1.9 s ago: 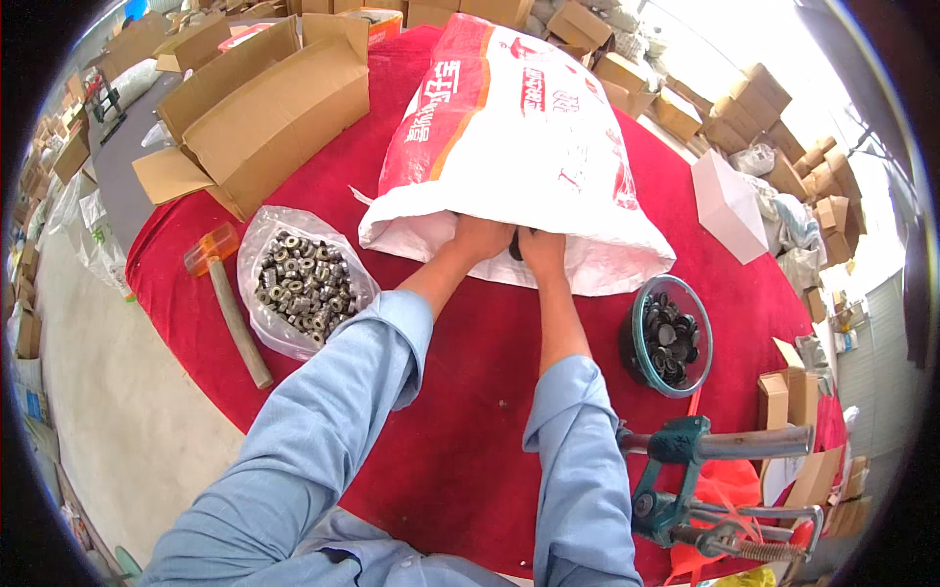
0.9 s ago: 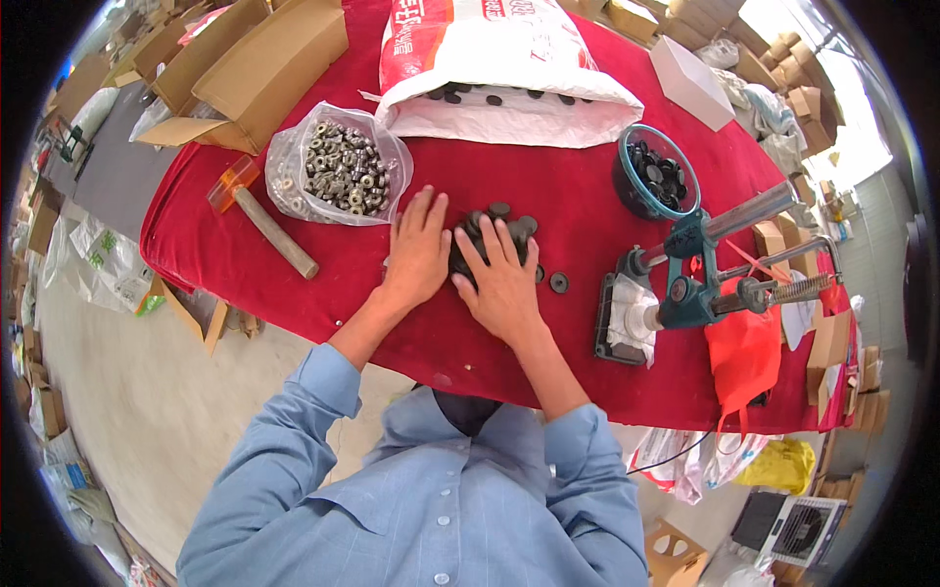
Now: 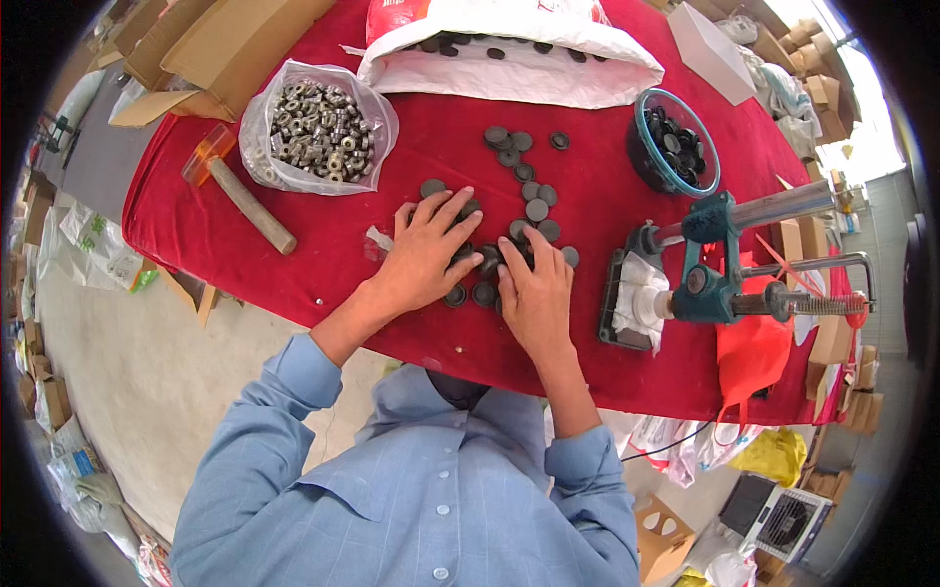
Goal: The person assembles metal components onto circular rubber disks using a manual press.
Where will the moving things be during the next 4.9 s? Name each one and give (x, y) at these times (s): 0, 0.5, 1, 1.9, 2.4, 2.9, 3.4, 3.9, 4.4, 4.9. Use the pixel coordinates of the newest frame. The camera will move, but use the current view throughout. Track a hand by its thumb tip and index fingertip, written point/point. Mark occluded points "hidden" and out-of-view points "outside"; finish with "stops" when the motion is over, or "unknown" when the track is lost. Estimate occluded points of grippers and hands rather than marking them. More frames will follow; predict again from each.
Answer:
left hand: (471, 258)/(476, 213) (448, 218)/(457, 188) (450, 207)/(447, 180) (486, 169)/(497, 142) (492, 190)/(494, 169) (478, 183)/(476, 160) (518, 209)/(534, 187) (501, 193)/(481, 188) (444, 185)/(437, 179) (407, 248)/(400, 216)
right hand: (503, 271)/(507, 239) (522, 222)/(523, 209) (491, 151)/(497, 123) (523, 156)/(523, 133) (551, 173)/(560, 162) (529, 165)/(533, 152) (553, 209)/(555, 188) (564, 222)/(568, 202) (537, 196)/(540, 183) (530, 181)/(530, 161)

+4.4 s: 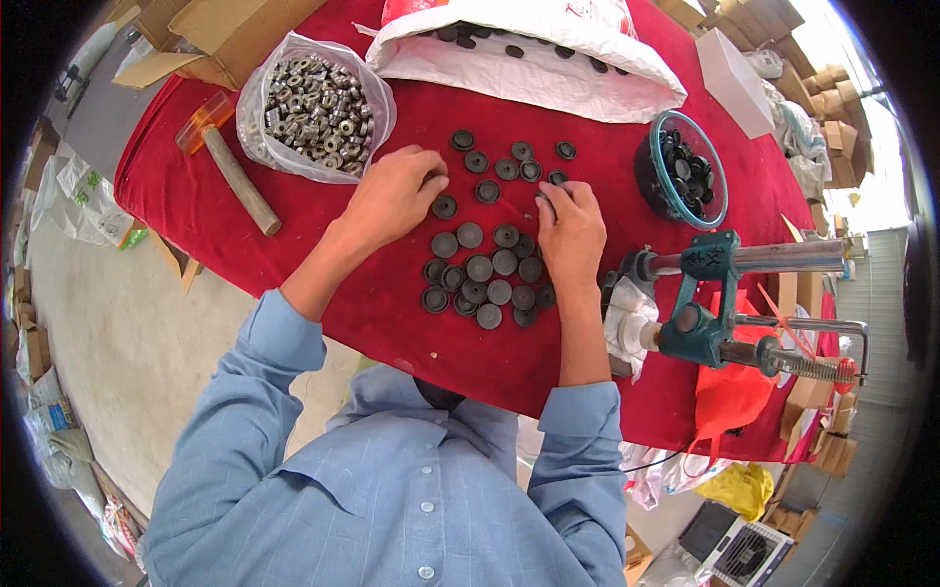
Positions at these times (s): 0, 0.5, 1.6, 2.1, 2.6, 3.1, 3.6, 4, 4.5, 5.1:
left hand: (440, 182)/(434, 174) (393, 243)/(390, 209) (464, 222)/(456, 214) (469, 241)/(455, 231) (465, 237)/(468, 219) (457, 231)/(459, 218) (466, 248)/(467, 229) (446, 251)/(446, 226) (441, 256)/(438, 237) (448, 262)/(444, 240)
right hand: (536, 204)/(540, 192) (531, 188)/(534, 168) (539, 233)/(545, 215) (471, 254)/(478, 221) (477, 258)/(489, 232) (501, 244)/(521, 221) (568, 235)/(584, 220) (549, 252)/(561, 243) (559, 262)/(559, 244) (525, 245)/(536, 225)

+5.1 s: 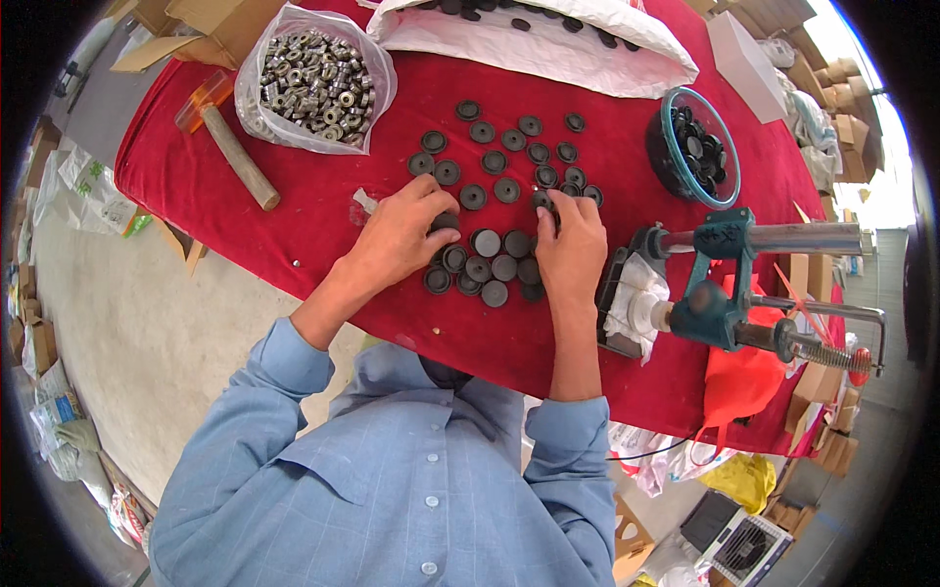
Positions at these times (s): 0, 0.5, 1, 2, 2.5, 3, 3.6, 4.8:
black rubber disk: (444, 223) (425, 215) stops
black rubber disk: hidden hidden hidden hidden (512, 247) (405, 231) (376, 240) (376, 240)
left hand: (453, 236)/(449, 213) (426, 247)/(433, 226) (449, 281)/(457, 246) (486, 251)/(496, 219) (505, 263)/(520, 235) (406, 242)/(401, 218) (477, 291)/(481, 264) (396, 282)/(395, 267)
right hand: (533, 219)/(544, 199) (484, 260)/(491, 240) (476, 274)/(483, 252) (538, 257)/(546, 231) (590, 286)/(595, 276) (556, 256)/(575, 239) (556, 263)/(558, 252) (503, 307)/(514, 279)

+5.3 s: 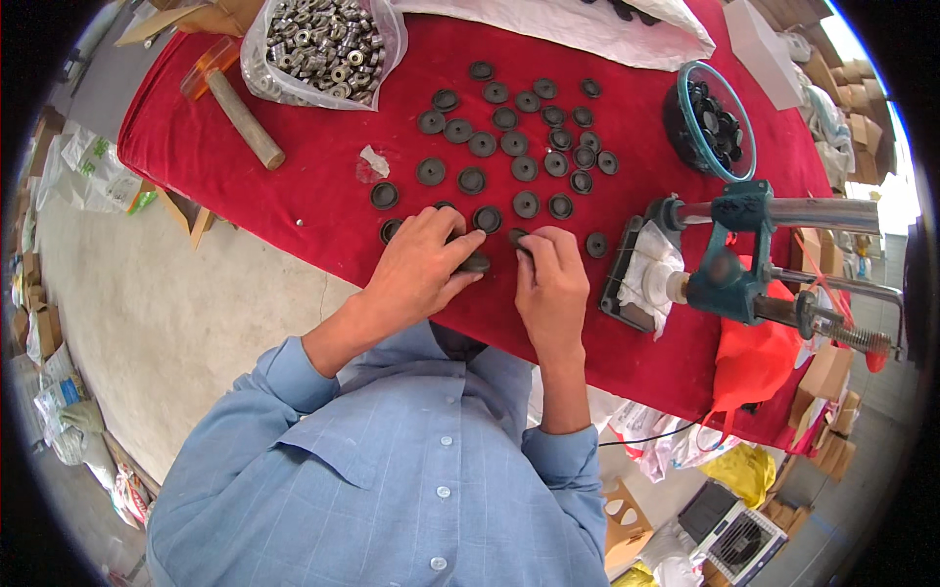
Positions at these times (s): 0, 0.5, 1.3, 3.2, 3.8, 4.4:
handful of black rubber disks: (507, 169) (507, 169) (502, 168) (509, 192) (513, 175) (503, 186)
left hand: (472, 276)/(482, 237) (397, 267)/(391, 235) (440, 246)/(428, 166) (533, 176)/(529, 101) (526, 236)/(529, 149) (404, 237)/(394, 160)
right hand: (521, 257)/(526, 241) (547, 295)/(558, 262) (461, 258)/(497, 192) (522, 144)/(542, 105) (509, 200)/(538, 151) (560, 292)/(589, 250)

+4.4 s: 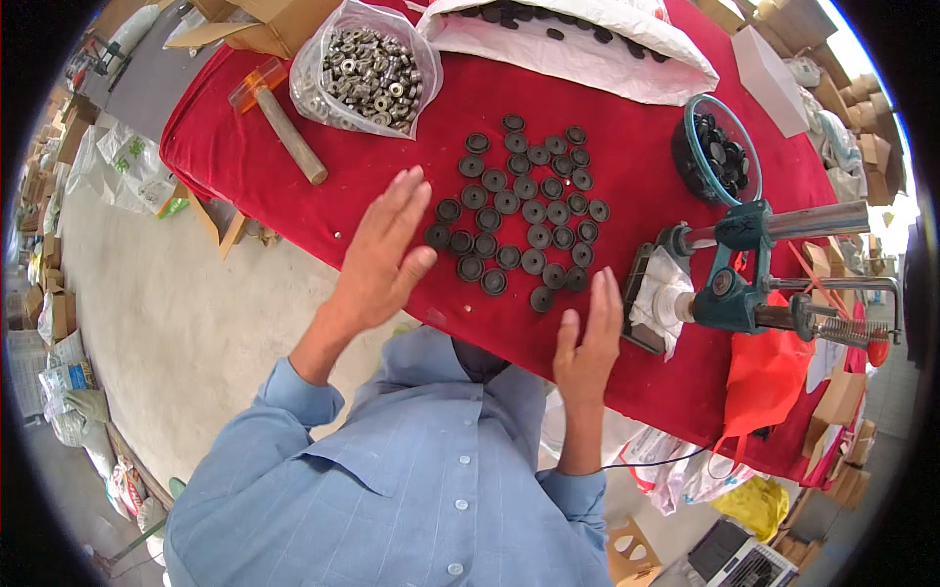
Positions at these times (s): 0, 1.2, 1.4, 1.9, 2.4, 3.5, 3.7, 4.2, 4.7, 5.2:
handful of metal bearings: hidden hidden hidden hidden hidden hidden hidden (388, 56) (540, 136) (613, 250)
left hand: (432, 252)/(426, 183) (497, 302)/(503, 237) (469, 262)/(467, 197) (405, 97)/(372, 68) (413, 126)/(391, 118) (418, 79)/(407, 62) (421, 74)/(415, 56) (397, 37)/(390, 38) (530, 92)/(536, 97) (629, 202)/(633, 217)
right hand: (573, 311)/(600, 271) (508, 308)/(527, 263) (517, 303)/(536, 263) (577, 233)/(594, 198) (578, 231)/(582, 204) (599, 232)/(592, 220) (605, 231)/(597, 218) (598, 231)/(593, 215) (609, 201)/(599, 174) (644, 232)/(631, 203)

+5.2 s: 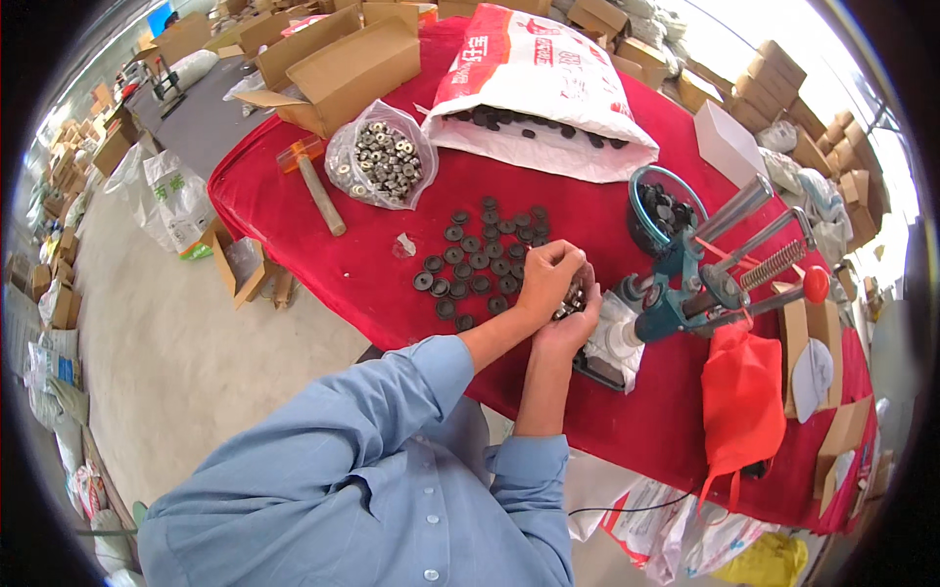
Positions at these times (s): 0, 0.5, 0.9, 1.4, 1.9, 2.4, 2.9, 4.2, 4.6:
handful of metal bearings: (570, 299) (543, 286) (545, 341) (386, 316) (414, 343) (435, 359) stops
metal bearing: hidden hidden hidden hidden hidden hidden (458, 356) (509, 343) (508, 343)
left hand: (577, 254)/(582, 266) (535, 269)/(553, 271) (536, 309)/(561, 310) (380, 288)/(407, 282) (406, 310)/(438, 312) (430, 326)/(461, 333) stops
right hand: (598, 283)/(586, 261) (550, 265)/(544, 250) (596, 306)/(591, 294) (538, 360)/(544, 345) (541, 333)/(548, 321) (539, 350)/(537, 325) (463, 366)/(465, 341) (511, 352)/(517, 335) (509, 366)/(507, 339)

